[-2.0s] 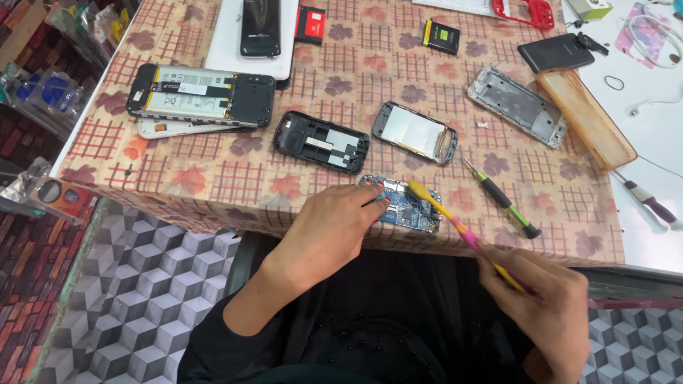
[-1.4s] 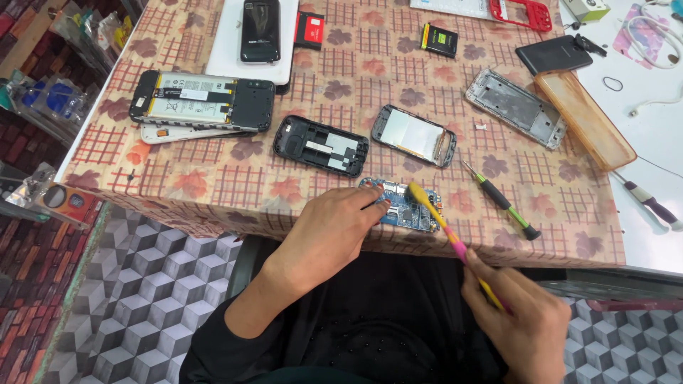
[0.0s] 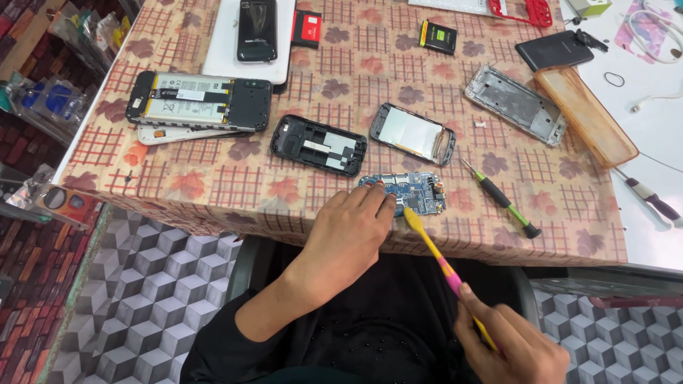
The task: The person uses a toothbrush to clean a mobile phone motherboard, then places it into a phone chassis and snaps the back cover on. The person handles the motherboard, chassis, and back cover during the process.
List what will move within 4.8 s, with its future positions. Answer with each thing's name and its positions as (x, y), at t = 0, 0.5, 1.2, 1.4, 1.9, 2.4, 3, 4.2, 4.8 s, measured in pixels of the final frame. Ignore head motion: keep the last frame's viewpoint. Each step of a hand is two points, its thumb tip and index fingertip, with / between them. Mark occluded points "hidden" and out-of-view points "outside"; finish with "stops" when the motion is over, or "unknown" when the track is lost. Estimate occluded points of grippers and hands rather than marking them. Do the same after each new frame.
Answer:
yellow and pink toothbrush: (449, 274) (444, 271) (437, 249) (444, 265) (458, 276) (461, 272) (475, 262) (437, 271) (434, 271)
blue phone motherboard: (402, 194) (404, 193) (404, 191) (405, 191) (403, 191) (404, 190) (412, 213) stops
left hand: (369, 223)/(387, 196) (378, 216)/(387, 196) (374, 219)/(386, 195) (374, 217)/(387, 193) (379, 222)/(392, 188) (384, 216)/(393, 192) (376, 222)/(396, 213) (365, 209)/(394, 178) (367, 206)/(395, 177)
right hand: (463, 296)/(466, 290) (458, 293)/(457, 286) (449, 280)/(449, 269) (457, 291)/(458, 280) (474, 302)/(474, 295) (472, 294)/(478, 301) (486, 289)/(491, 270) (449, 295)/(451, 281) (446, 302)/(449, 294)

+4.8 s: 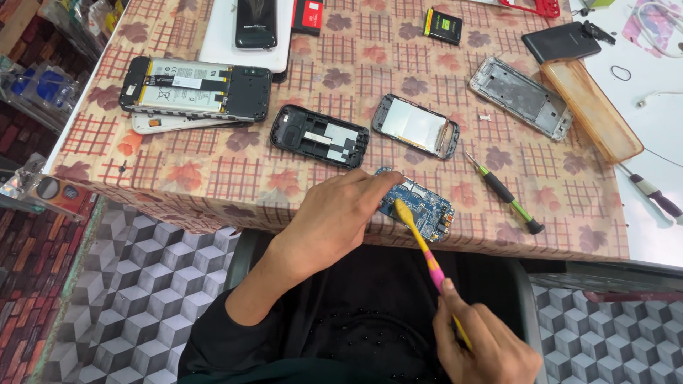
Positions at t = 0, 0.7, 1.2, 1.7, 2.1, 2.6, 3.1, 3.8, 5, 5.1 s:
yellow and pink toothbrush: (434, 268) (425, 281) (429, 278) (438, 276) (426, 292) (447, 268) (475, 258) (478, 223) (499, 268) (494, 268)
blue phone motherboard: (415, 205) (414, 204) (414, 204) (414, 205) (412, 202) (407, 193) (410, 194) (398, 208) (400, 204) (392, 207)
left hand: (366, 201)/(396, 172) (366, 202)/(393, 173) (364, 204)/(393, 177) (365, 204)/(392, 182) (364, 207)/(392, 182) (397, 224)/(392, 164) (418, 240)/(411, 153) (360, 241)/(403, 178) (408, 248)/(409, 206) (395, 248)/(403, 208)
right hand: (446, 299)/(449, 291) (442, 310)/(442, 297) (446, 306)/(446, 303) (451, 301)/(453, 298) (444, 317)/(445, 304) (466, 296)/(465, 271) (494, 286)/(494, 270) (510, 245)/(508, 224) (517, 293)/(521, 273) (514, 292)/(518, 272)

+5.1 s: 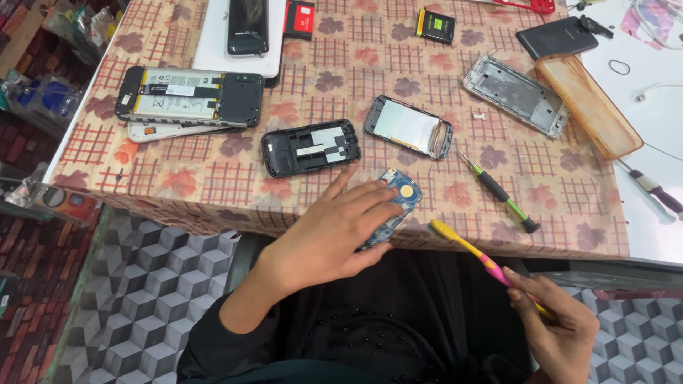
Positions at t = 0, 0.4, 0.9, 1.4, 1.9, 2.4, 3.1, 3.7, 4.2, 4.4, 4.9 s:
yellow and pink toothbrush: (492, 268) (463, 269) (455, 267) (445, 255) (425, 247) (442, 248) (450, 239) (452, 233) (450, 232) (432, 217) (417, 208)
blue phone motherboard: (385, 209) (367, 204) stops
left hand: (388, 250)/(396, 209) (369, 224)/(375, 204) (362, 225)/(372, 208) (359, 225)/(379, 205) (357, 211)/(385, 174) (359, 210)/(391, 166) (362, 207)/(391, 158) (360, 215)/(384, 180) (374, 257)/(367, 216) (368, 253)/(364, 219) (369, 251)/(366, 218)
right hand: (512, 291)/(516, 271) (483, 289)/(484, 266) (476, 287)/(476, 265) (466, 277)/(467, 256) (448, 275)/(443, 249) (468, 280)/(460, 250) (477, 271)/(470, 240) (472, 262)/(474, 237) (473, 258)/(470, 235) (455, 244)/(450, 220) (437, 242)/(432, 219)

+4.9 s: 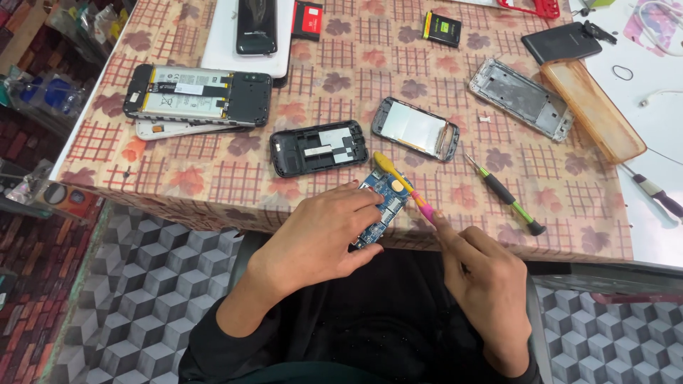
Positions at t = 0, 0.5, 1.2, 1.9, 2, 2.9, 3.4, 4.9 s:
yellow and pink toothbrush: (425, 209) (430, 205) (450, 205) (463, 222) (464, 222) (446, 213) (428, 202) (530, 262)
right hand: (445, 243)/(440, 220) (449, 238)/(443, 218) (473, 235)/(467, 210) (484, 253)/(477, 226) (486, 254)/(478, 228) (466, 244)/(459, 220) (453, 238)/(443, 213) (548, 289)/(552, 265)

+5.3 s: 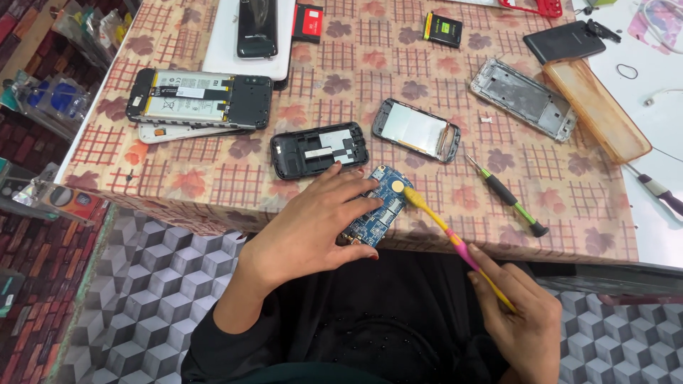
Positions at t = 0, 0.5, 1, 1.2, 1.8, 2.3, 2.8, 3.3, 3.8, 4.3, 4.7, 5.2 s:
yellow and pink toothbrush: (459, 245) (458, 254) (471, 252) (455, 248) (439, 254) (424, 252) (412, 256) (424, 239) (439, 266) (433, 266) (436, 277) (426, 268)
blue phone motherboard: (377, 206) (375, 207) (376, 210) (375, 209) (378, 208) (377, 208) (377, 207) (376, 207) (391, 187) (395, 184) stops
left hand: (375, 258)/(380, 202) (374, 259)/(378, 203) (360, 200)/(366, 176) (352, 209)/(351, 198) (361, 261)/(350, 202) (362, 258)/(351, 204) (361, 258)/(350, 202) (364, 258)/(356, 191) (353, 215)/(358, 210) (352, 212)/(362, 207) (352, 217)/(366, 210) (346, 215)/(369, 204)
right hand: (473, 280)/(477, 248) (475, 286)/(474, 255) (483, 279)/(488, 249) (469, 276)/(472, 245) (466, 283)/(458, 251) (448, 279)/(438, 250) (446, 280)/(435, 249) (450, 266)/(444, 235) (471, 292)/(463, 261) (457, 294)/(455, 266) (455, 306)/(451, 283) (448, 295)/(443, 270)

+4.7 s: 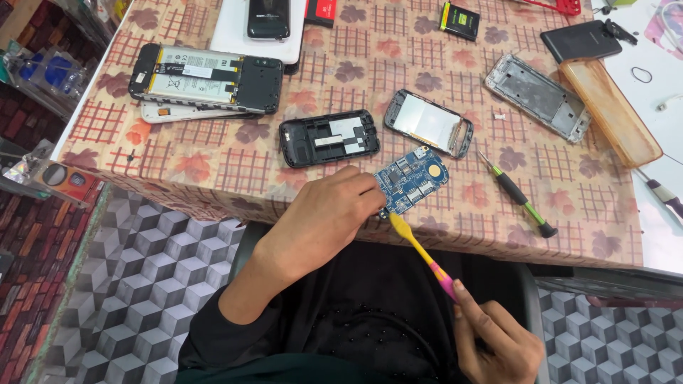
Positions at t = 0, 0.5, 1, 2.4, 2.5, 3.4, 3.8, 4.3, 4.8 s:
yellow and pink toothbrush: (442, 276) (432, 267) (440, 273) (427, 225) (420, 220) (410, 215) (409, 219) (411, 225) (411, 225)
left hand: (360, 212)/(375, 205) (354, 209)/(378, 199) (354, 208)/(377, 198) (333, 189)/(367, 150) (332, 194)/(367, 154) (369, 246)/(375, 204) (367, 239)/(377, 204) (367, 236)/(379, 204) (371, 234)/(378, 201)
right hand: (459, 305)/(458, 282) (453, 295)/(450, 270) (460, 299)/(454, 274) (455, 255)/(449, 225) (452, 246)/(443, 220) (430, 244)/(425, 216) (432, 252)/(427, 225) (430, 258)/(425, 230) (432, 258)/(428, 230)

